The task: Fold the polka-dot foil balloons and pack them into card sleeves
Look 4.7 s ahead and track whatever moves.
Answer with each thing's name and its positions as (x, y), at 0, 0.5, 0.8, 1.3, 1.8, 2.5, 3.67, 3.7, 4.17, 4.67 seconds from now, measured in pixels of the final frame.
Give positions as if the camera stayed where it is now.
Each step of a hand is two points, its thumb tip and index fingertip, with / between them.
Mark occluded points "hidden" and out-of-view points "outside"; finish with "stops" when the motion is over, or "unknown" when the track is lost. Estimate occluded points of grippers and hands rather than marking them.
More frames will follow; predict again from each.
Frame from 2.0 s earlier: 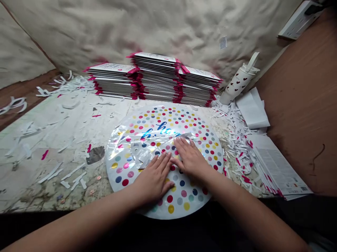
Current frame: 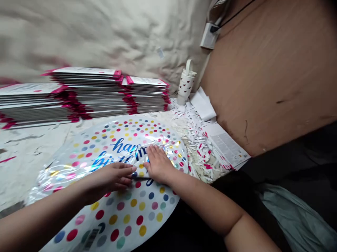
polka-dot foil balloon: (145, 161) (136, 163) (133, 189) (134, 189) (173, 139) (147, 147) (132, 164) (132, 164) (124, 163) hidden
white and pink card sleeve: (226, 145) (229, 143) (167, 140) (124, 157) (148, 170) (131, 216) (127, 222) (128, 222) (105, 188) (108, 172)
left hand: (140, 167)/(135, 172) (126, 168)/(127, 169) (101, 203)/(113, 191) (105, 199)/(113, 181) (144, 172)/(144, 169) (147, 180)/(138, 174) (137, 185)/(138, 188) (137, 186)/(138, 189) (111, 177)/(112, 170) unknown
right hand: (143, 164)/(147, 148) (233, 155)/(232, 149) (181, 168)/(178, 154) (138, 186)/(137, 184) (171, 142)/(173, 139) (149, 145)/(152, 144) (132, 161)/(131, 158) (132, 160)/(130, 157) (138, 169)/(130, 152) (133, 170)/(135, 156)

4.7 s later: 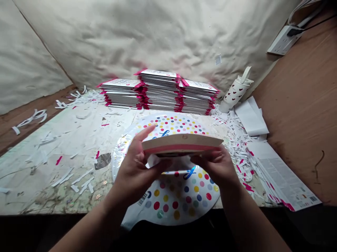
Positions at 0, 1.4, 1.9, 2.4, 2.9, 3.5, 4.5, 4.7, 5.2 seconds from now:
white and pink card sleeve: (180, 150) (189, 194) (187, 186) (168, 168) (166, 161) (167, 157) (165, 154) (170, 154) (169, 158)
right hand: (193, 157)/(193, 145) (182, 174)/(178, 176) (210, 152)/(210, 152) (186, 176)/(175, 167) (185, 192)/(178, 190) (178, 185)/(170, 178) (177, 180)/(169, 172) (179, 181)/(172, 175) (172, 187)/(167, 187)

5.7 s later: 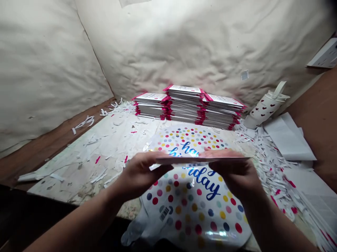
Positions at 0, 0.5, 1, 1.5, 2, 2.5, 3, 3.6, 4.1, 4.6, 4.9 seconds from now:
white and pink card sleeve: (195, 160) (149, 95) (152, 95) stops
polka-dot foil balloon: (192, 178) (192, 178) (192, 178) (192, 171) (189, 174) (191, 173) (192, 150) (187, 152) (187, 149) (175, 145) (172, 144)
left hand: (169, 170)/(176, 158) (147, 99)/(151, 94) unknown
right hand: (212, 165)/(208, 156) (217, 172)/(213, 163) (230, 235)/(211, 219) (222, 230)/(208, 214) (236, 233)/(215, 209) (252, 189)/(242, 185) (232, 153)/(238, 155) (223, 173)/(230, 162) (228, 152)/(241, 144) (163, 168)/(154, 151) (159, 162)/(161, 155)

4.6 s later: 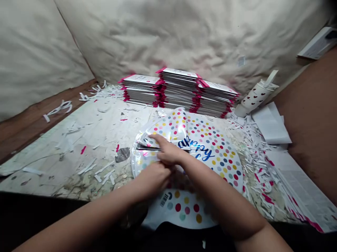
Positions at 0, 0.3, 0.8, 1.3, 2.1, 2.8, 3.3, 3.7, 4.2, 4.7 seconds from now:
polka-dot foil balloon: (168, 133) (165, 133) (212, 101) (185, 170) (175, 158) (178, 157) (192, 162) (195, 182) (192, 156) (184, 153)
right hand: (158, 156)/(147, 139) (153, 150)/(155, 143) (224, 103)/(218, 97) (209, 188)/(197, 184) (203, 152)/(207, 161) (200, 164)/(204, 148) (214, 186)/(216, 170) (212, 192)/(200, 188) (206, 149)/(205, 151) (189, 156)/(191, 143)

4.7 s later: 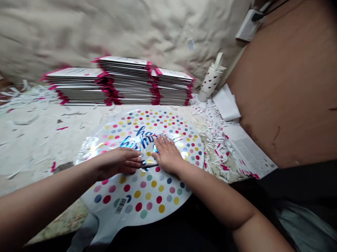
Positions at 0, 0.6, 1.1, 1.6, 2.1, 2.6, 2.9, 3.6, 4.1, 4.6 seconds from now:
polka-dot foil balloon: (150, 150) (145, 143) (106, 152) (153, 180) (191, 135) (166, 139) (161, 140) (157, 149) (152, 154) (152, 151)
white and pink card sleeve: (252, 152) (246, 147) (236, 135) (167, 151) (173, 163) (152, 200) (153, 197) (153, 205) (155, 208) (156, 211)
left hand: (144, 153)/(141, 155) (140, 148)/(143, 140) (105, 156)/(104, 145) (134, 181)/(151, 169) (183, 189)/(184, 168) (164, 169)/(154, 162) (161, 157)/(154, 165) (155, 169)/(155, 173) (160, 171)/(160, 175) (166, 178)/(171, 173)
right hand: (151, 154)/(154, 140) (249, 152)/(247, 150) (225, 142)/(223, 133) (164, 186)/(156, 163) (191, 139)/(191, 135) (168, 138)/(169, 137) (166, 141)/(166, 139) (151, 145)/(158, 143) (150, 148)/(149, 146) (160, 156)/(156, 149)

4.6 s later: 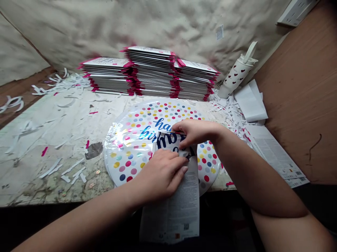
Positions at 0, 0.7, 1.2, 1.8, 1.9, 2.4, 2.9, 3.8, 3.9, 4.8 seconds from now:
polka-dot foil balloon: (171, 142) (177, 146) (170, 134) hidden hidden hidden hidden hidden hidden hidden
white and pink card sleeve: (173, 198) (172, 184) (175, 130) (171, 151) (173, 161) (177, 173) (182, 177) (176, 132) (177, 132) (170, 142)
left hand: (185, 169)/(189, 165) (178, 159)/(185, 156) unknown
right hand: (178, 148)/(175, 140) (181, 145)/(175, 138) (182, 145)/(181, 133) (187, 144)/(186, 128) (190, 132)/(185, 134) (169, 159)/(167, 161) (175, 161)/(174, 165) (189, 133)/(190, 121) (189, 134)/(190, 123) (180, 163)/(181, 167)

